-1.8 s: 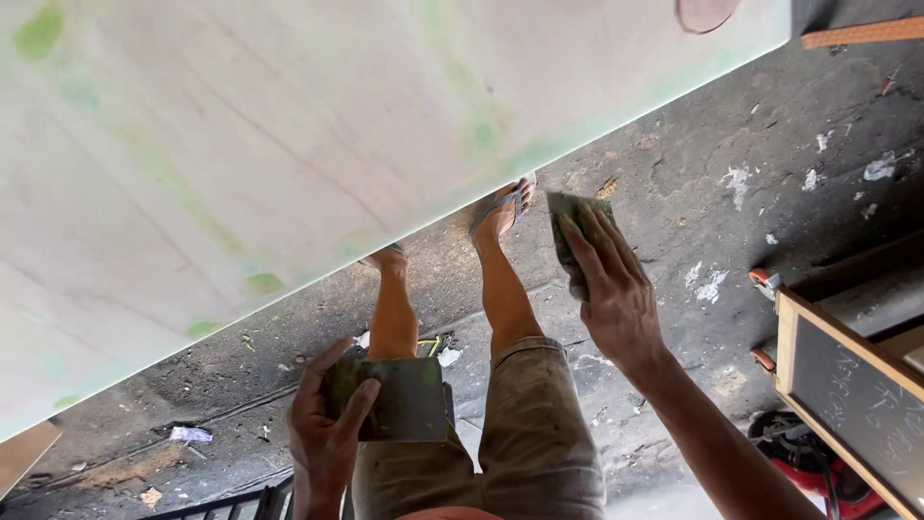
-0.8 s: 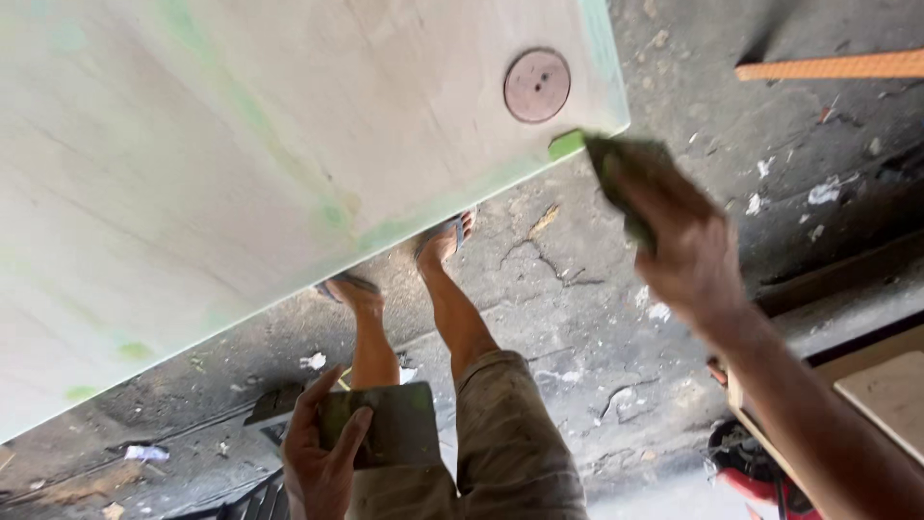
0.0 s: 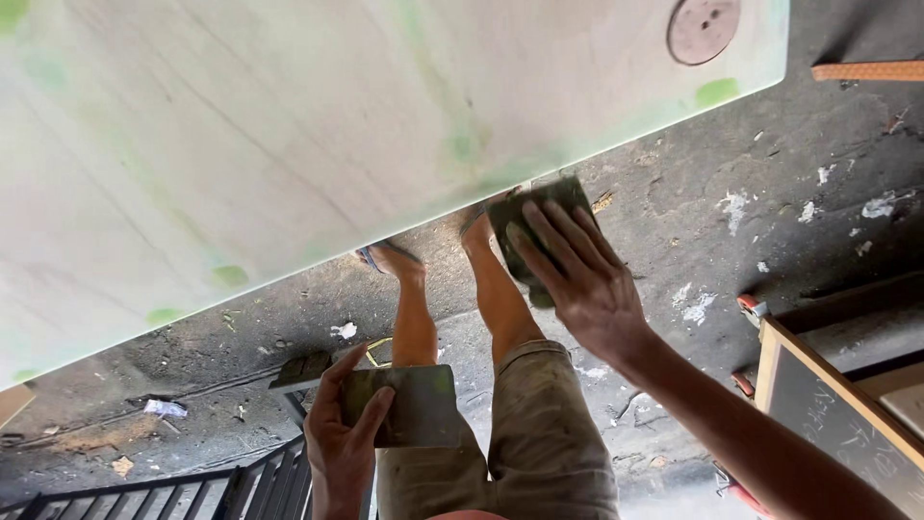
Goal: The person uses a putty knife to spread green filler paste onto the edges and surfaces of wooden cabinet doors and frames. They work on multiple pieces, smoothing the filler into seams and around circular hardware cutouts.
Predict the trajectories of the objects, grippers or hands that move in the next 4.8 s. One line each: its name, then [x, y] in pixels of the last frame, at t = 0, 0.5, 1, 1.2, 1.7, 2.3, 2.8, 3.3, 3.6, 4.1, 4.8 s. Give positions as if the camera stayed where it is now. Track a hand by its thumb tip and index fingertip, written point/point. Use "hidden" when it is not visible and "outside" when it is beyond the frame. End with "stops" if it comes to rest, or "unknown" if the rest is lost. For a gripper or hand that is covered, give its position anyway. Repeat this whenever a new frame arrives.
dark putty-stained scraper blade: [543, 231] [568, 200] [437, 247] [445, 169] [479, 178] [547, 252] outside outside outside outside outside
gray metal scraper blade: [403, 406] [331, 434] [294, 448] [298, 437] [294, 438] [167, 67] outside outside outside outside outside
left hand: [385, 392]/[361, 353] [313, 420]/[292, 381] [275, 431]/[258, 391] [280, 426]/[264, 389] [274, 426]/[257, 389] [66, 63]/[62, 37] outside outside outside outside outside
right hand: [536, 262]/[518, 235] [570, 221]/[558, 182] [451, 263]/[424, 217] [429, 208]/[423, 158] [527, 217]/[455, 175] [565, 268]/[527, 226] outside outside outside outside outside

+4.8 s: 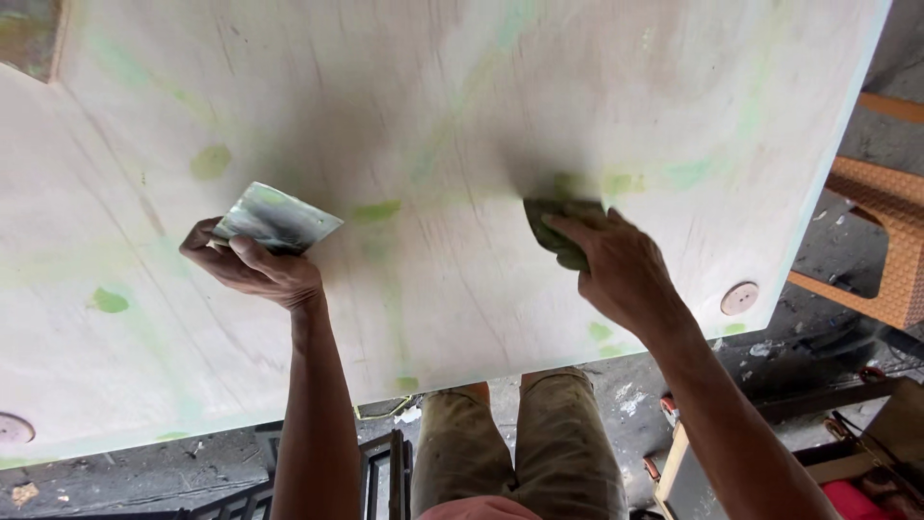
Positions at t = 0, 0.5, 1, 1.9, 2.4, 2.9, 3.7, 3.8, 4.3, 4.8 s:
dark putty-stained scraper blade: [562, 227] [496, 228] [561, 232] [381, 136] [451, 239] [606, 398] outside outside outside outside
gray metal scraper blade: [277, 221] [275, 213] [265, 216] [253, 218] [267, 213] [424, 339] outside outside outside outside
left hand: [233, 235]/[213, 226] [236, 236]/[218, 222] [225, 240]/[211, 227] [212, 246]/[201, 227] [224, 239]/[207, 224] [398, 340]/[395, 360] outside outside outside outside
right hand: [596, 256]/[542, 212] [515, 265]/[500, 207] [597, 263]/[543, 228] [420, 156]/[371, 152] [485, 252]/[444, 237] [611, 412]/[605, 398] outside outside outside outside

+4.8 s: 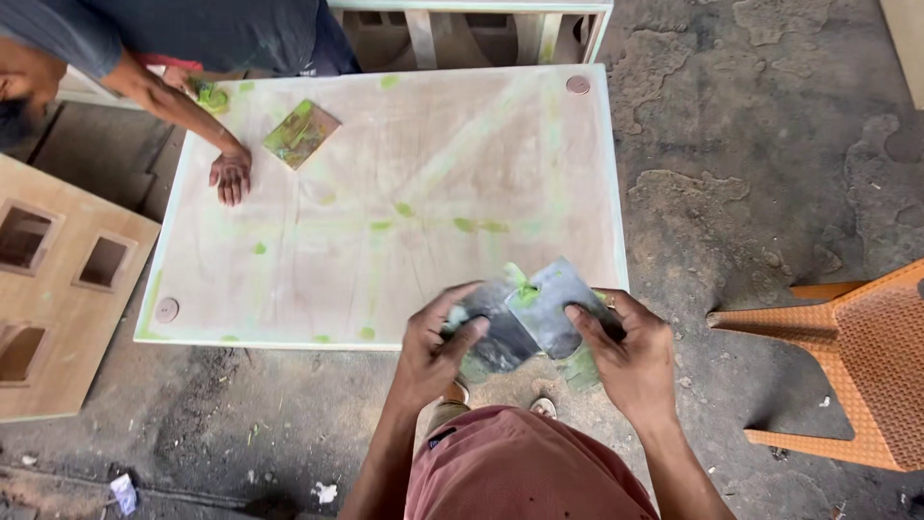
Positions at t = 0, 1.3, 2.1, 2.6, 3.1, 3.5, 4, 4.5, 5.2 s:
dark putty-stained scraper blade: [491, 329] [418, 219] [327, 194] [329, 191] [333, 194] [332, 192] [356, 265] [469, 382] [518, 304]
gray metal scraper blade: [557, 309] [400, 194] [440, 152] [461, 152] [442, 165] [488, 191] [497, 354] [548, 322] [532, 334]
left hand: [485, 327]/[485, 288] [401, 225]/[406, 218] [321, 192]/[319, 197] [324, 186]/[321, 196] [326, 189]/[323, 201] [328, 188]/[324, 200] [353, 272]/[342, 275] [448, 370]/[455, 378] [660, 332]/[676, 331]
right hand: [571, 316]/[576, 302] [416, 281]/[435, 263] [448, 162]/[441, 151] [462, 161]/[464, 149] [445, 172]/[440, 169] [483, 195]/[491, 206] [506, 353]/[511, 371] [566, 334]/[565, 344] [579, 341]/[552, 328]

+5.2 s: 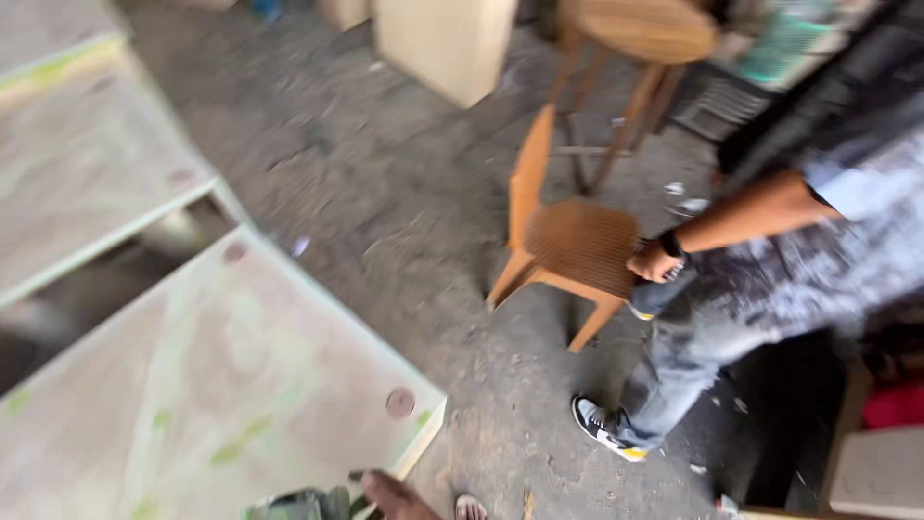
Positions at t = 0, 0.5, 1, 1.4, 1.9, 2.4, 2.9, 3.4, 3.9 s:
dark putty-stained scraper blade: [282, 510] [351, 437] [439, 289] [436, 241] [314, 244] [270, 267] [316, 184] [302, 181] [298, 175]
gray metal scraper blade: [332, 504] [323, 407] [410, 285] [435, 245] [314, 166] [229, 224] [227, 254] [204, 266] [203, 254]
left hand: [405, 404]/[418, 389] [324, 445]/[331, 428] [424, 303]/[414, 295] [425, 241]/[422, 235] [301, 250]/[293, 259] [266, 274]/[266, 291] [319, 193]/[327, 205] [306, 185]/[316, 199] [304, 178]/[314, 191]
right hand: [369, 468]/[349, 475] [385, 409]/[359, 413] [469, 280]/[456, 283] [471, 254]/[456, 248] [324, 169]/[325, 168] [248, 206]/[224, 224] [245, 247]/[227, 263] [207, 263]/[212, 270] [215, 256]/[202, 237]

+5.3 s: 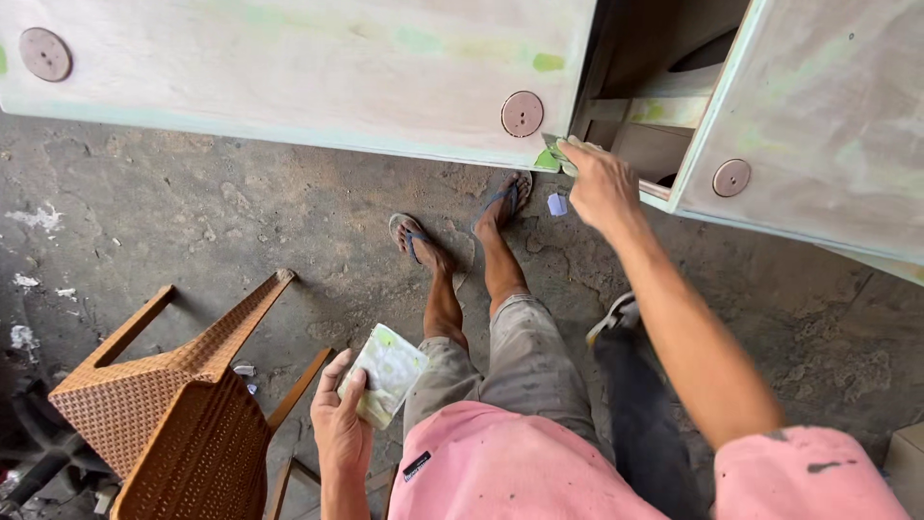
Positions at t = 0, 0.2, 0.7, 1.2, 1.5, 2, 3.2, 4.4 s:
dark putty-stained scraper blade: [384, 373] [376, 378] [370, 378] [389, 361] [386, 362] [388, 364] [400, 360] [450, 337]
gray metal scraper blade: [560, 152] [554, 160] [528, 269] [589, 189] [588, 195] [590, 190] [556, 158] [572, 175]
left hand: [361, 374]/[351, 355] [352, 379]/[344, 360] [347, 375]/[338, 356] [364, 358]/[356, 340] [361, 359]/[352, 342] [364, 362]/[355, 344] [376, 354]/[369, 341] [418, 331]/[413, 318]
right hand: [591, 177]/[562, 148] [591, 176]/[553, 156] [551, 274]/[524, 265] [592, 207]/[581, 178] [592, 211]/[578, 184] [594, 209]/[579, 185] [568, 176]/[559, 151] [574, 194]/[572, 174]

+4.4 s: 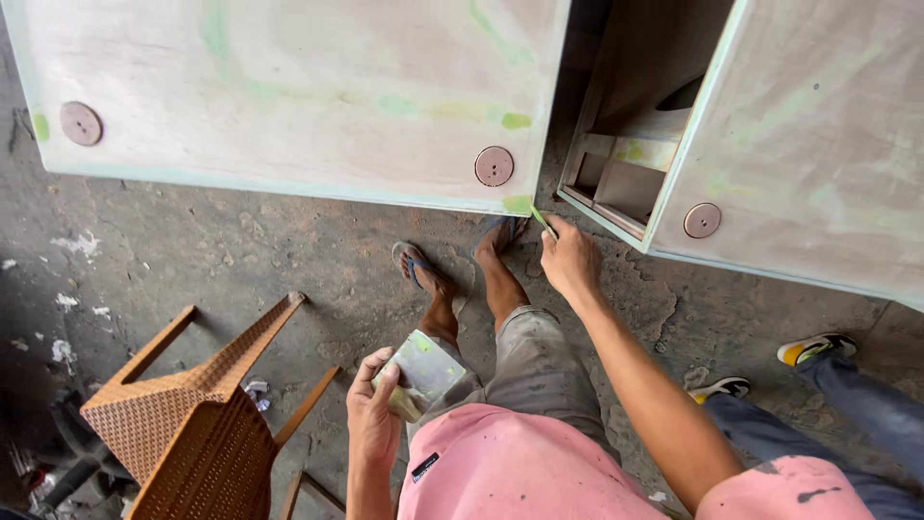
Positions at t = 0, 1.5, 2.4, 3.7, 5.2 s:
dark putty-stained scraper blade: [422, 374] outside outside outside hidden
gray metal scraper blade: [543, 221] outside outside hidden hidden
left hand: [391, 368]/[389, 355] outside outside outside unknown
right hand: [544, 239]/[543, 220] outside outside unknown

